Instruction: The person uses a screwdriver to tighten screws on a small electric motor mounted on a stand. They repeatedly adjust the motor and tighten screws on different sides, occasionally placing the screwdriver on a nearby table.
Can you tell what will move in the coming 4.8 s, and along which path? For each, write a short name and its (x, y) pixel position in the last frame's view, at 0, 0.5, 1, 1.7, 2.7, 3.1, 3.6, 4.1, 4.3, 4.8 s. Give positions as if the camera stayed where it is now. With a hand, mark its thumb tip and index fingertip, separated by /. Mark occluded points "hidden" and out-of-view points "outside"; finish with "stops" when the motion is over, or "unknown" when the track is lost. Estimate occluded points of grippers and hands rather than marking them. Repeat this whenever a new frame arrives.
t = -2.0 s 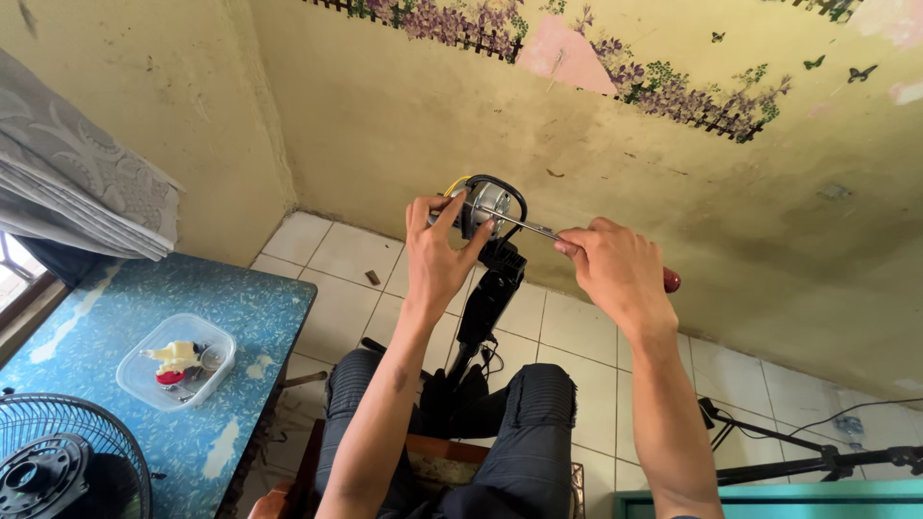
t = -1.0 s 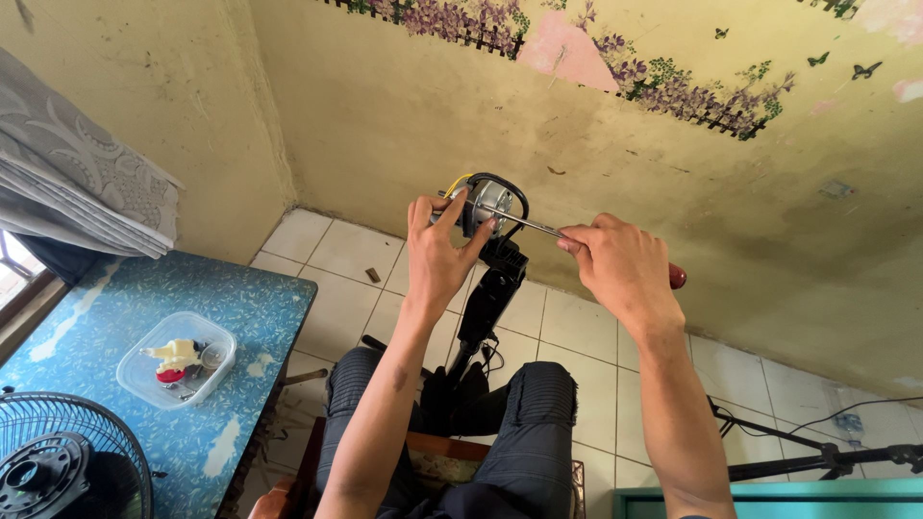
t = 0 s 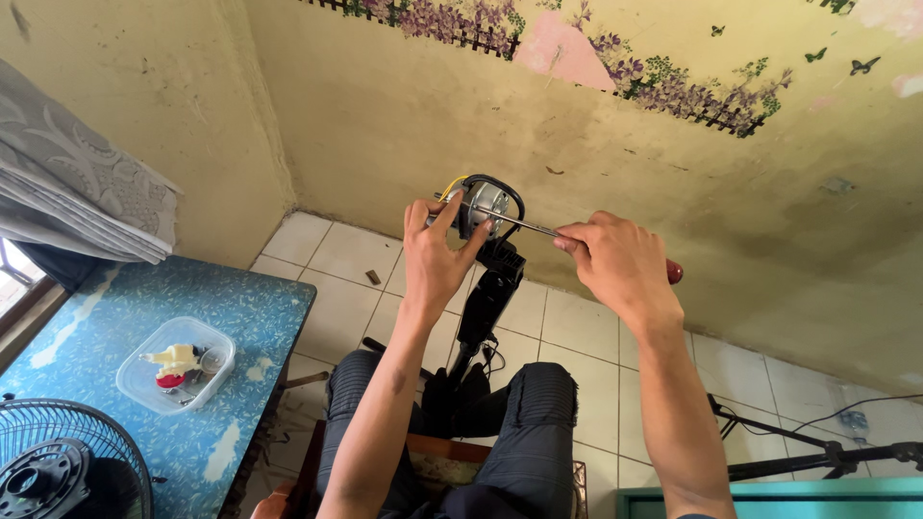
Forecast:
red-handled screwdriver: (568, 236) (569, 240) (569, 236) (573, 234) (576, 234) (574, 233) (575, 232) (572, 235) (568, 244) (535, 263)
right hand: (563, 239)/(559, 236) (568, 244)/(576, 239) (568, 239)/(577, 241) (585, 247)/(588, 237) (604, 253)/(607, 237) (604, 256)/(608, 235) (611, 246)/(618, 233) (603, 248)/(608, 230) (603, 270)/(609, 248) (552, 301)/(570, 284)

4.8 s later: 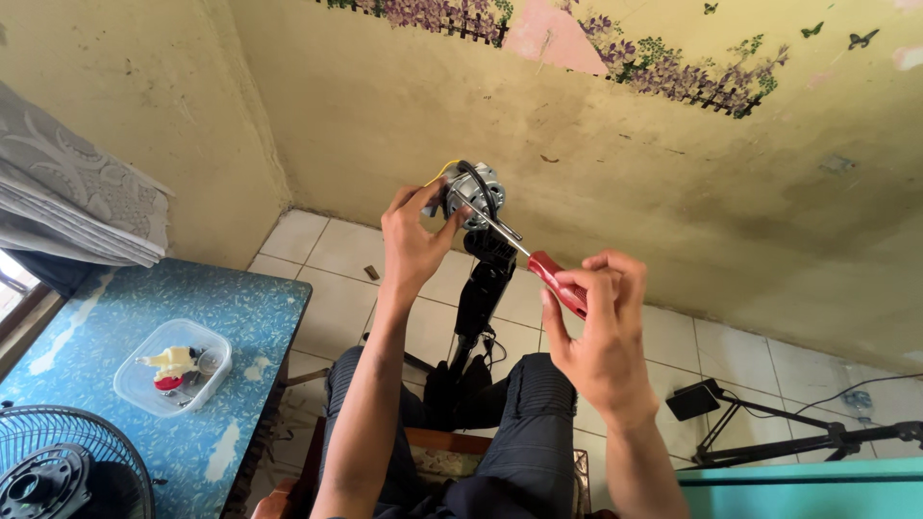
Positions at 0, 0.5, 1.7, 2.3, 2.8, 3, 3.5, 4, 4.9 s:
red-handled screwdriver: (528, 255) (529, 255) (557, 247) (563, 237) (564, 233) (565, 235) stops
right hand: (546, 293)/(563, 276) (548, 294)/(559, 283) (593, 262)/(634, 258) (591, 252)/(647, 242) (588, 240)/(650, 234) (593, 234)/(638, 236) (581, 246)/(632, 237) (567, 254)/(624, 238) (570, 255)/(639, 239)

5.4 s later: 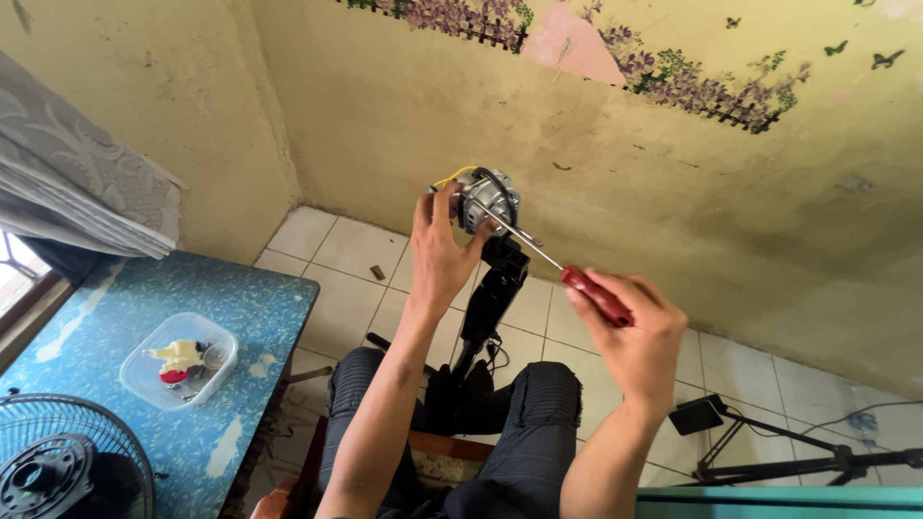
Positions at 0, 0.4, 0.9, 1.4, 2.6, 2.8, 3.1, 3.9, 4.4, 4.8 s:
red-handled screwdriver: (560, 268) (539, 270) (559, 263) (556, 270) (597, 275) (617, 243) (570, 228) (561, 201) (572, 196) (568, 194)
left hand: (493, 221)/(459, 182) (491, 216)/(459, 179) (491, 219)/(458, 181) (494, 221)/(458, 196) (494, 236)/(459, 195) (486, 234)/(458, 207) (502, 241)/(488, 226) (516, 232)/(525, 208) (521, 221)/(521, 203) (526, 227)/(512, 212)
right hand: (572, 292)/(592, 273) (543, 290)/(553, 273) (561, 267)/(566, 268) (556, 282)/(562, 278) (611, 290)/(599, 285) (607, 286)/(609, 267) (555, 253)/(557, 239) (538, 227)/(540, 222) (544, 215)/(543, 223) (543, 213)/(542, 226)

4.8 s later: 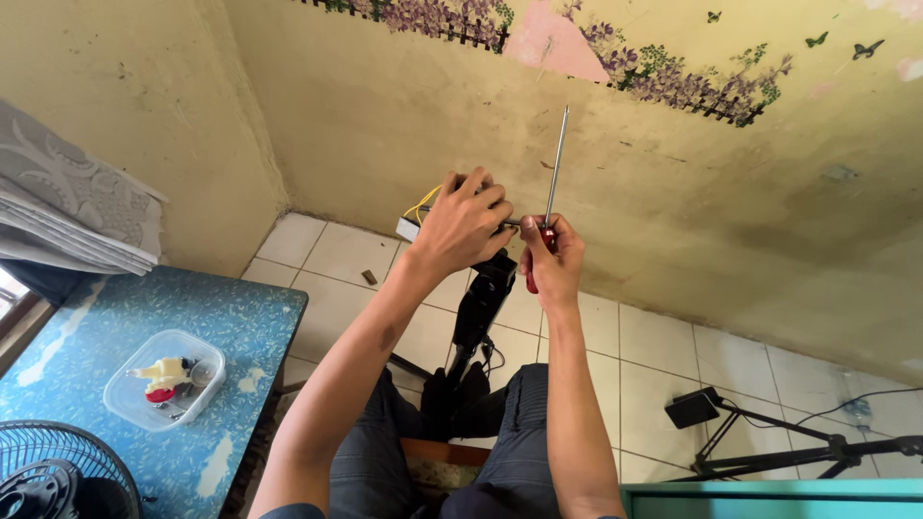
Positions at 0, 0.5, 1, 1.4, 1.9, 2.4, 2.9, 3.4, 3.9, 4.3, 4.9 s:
red-handled screwdriver: (551, 199) (547, 203) (541, 182) (549, 187) (513, 217) (520, 188) (512, 191) (518, 182) (509, 203) (514, 192) (512, 213)
left hand: (510, 233)/(496, 218) (511, 217)/(495, 215) (505, 202)/(486, 217) (486, 216)/(482, 211) (487, 215)/(489, 211) (486, 215)/(484, 210) stops
right hand: (527, 218)/(527, 231) (525, 219)/(525, 234) (523, 199)/(524, 211) (537, 210)/(549, 193) (518, 238)/(514, 215) (523, 225)/(528, 199) (518, 224)/(519, 198) (521, 216)/(523, 186) (515, 230)/(510, 204) (521, 224)/(519, 197) (520, 236)/(513, 209)

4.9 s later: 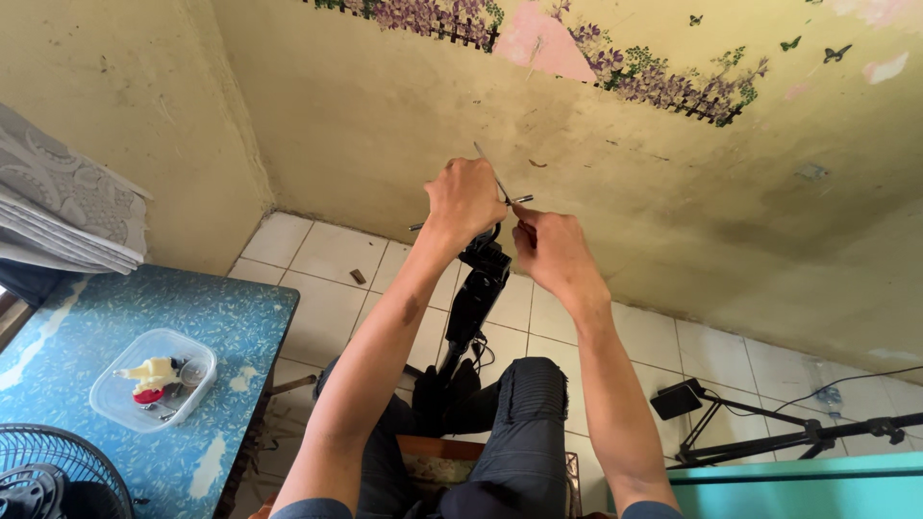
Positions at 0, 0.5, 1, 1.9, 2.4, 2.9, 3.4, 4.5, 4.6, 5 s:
red-handled screwdriver: (512, 206) (513, 193) (516, 189) (511, 201) (512, 187) (514, 184) (512, 198) (511, 207) (513, 193) (512, 203)

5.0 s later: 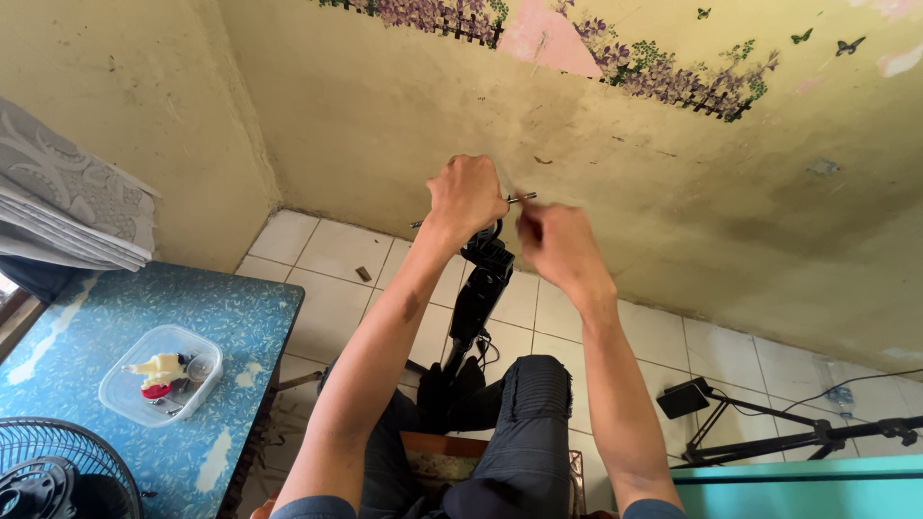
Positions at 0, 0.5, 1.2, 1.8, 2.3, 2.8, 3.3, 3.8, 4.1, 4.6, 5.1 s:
red-handled screwdriver: (516, 199) (517, 183) (533, 170) (533, 242) (515, 243) (552, 213) (519, 209) (560, 204) (565, 202) (551, 216) (524, 233)
left hand: (484, 205)/(483, 202) (485, 206)/(487, 202) (485, 208)/(490, 200) (505, 204)/(507, 198) (506, 199)/(502, 197) (495, 206)/(499, 203) (495, 206)/(496, 200) (499, 213)/(503, 204) (500, 201)/(502, 178) (458, 199)/(448, 163) (447, 193)/(453, 158)
right hand: (522, 221)/(518, 211) (526, 213)/(520, 180) (533, 203)/(535, 169) (535, 254)/(524, 244) (524, 258)/(509, 246) (538, 243)/(551, 216) (513, 242)/(519, 215) (544, 233)/(562, 206) (535, 219)/(537, 213) (512, 244)/(515, 254) (484, 258)/(489, 269)

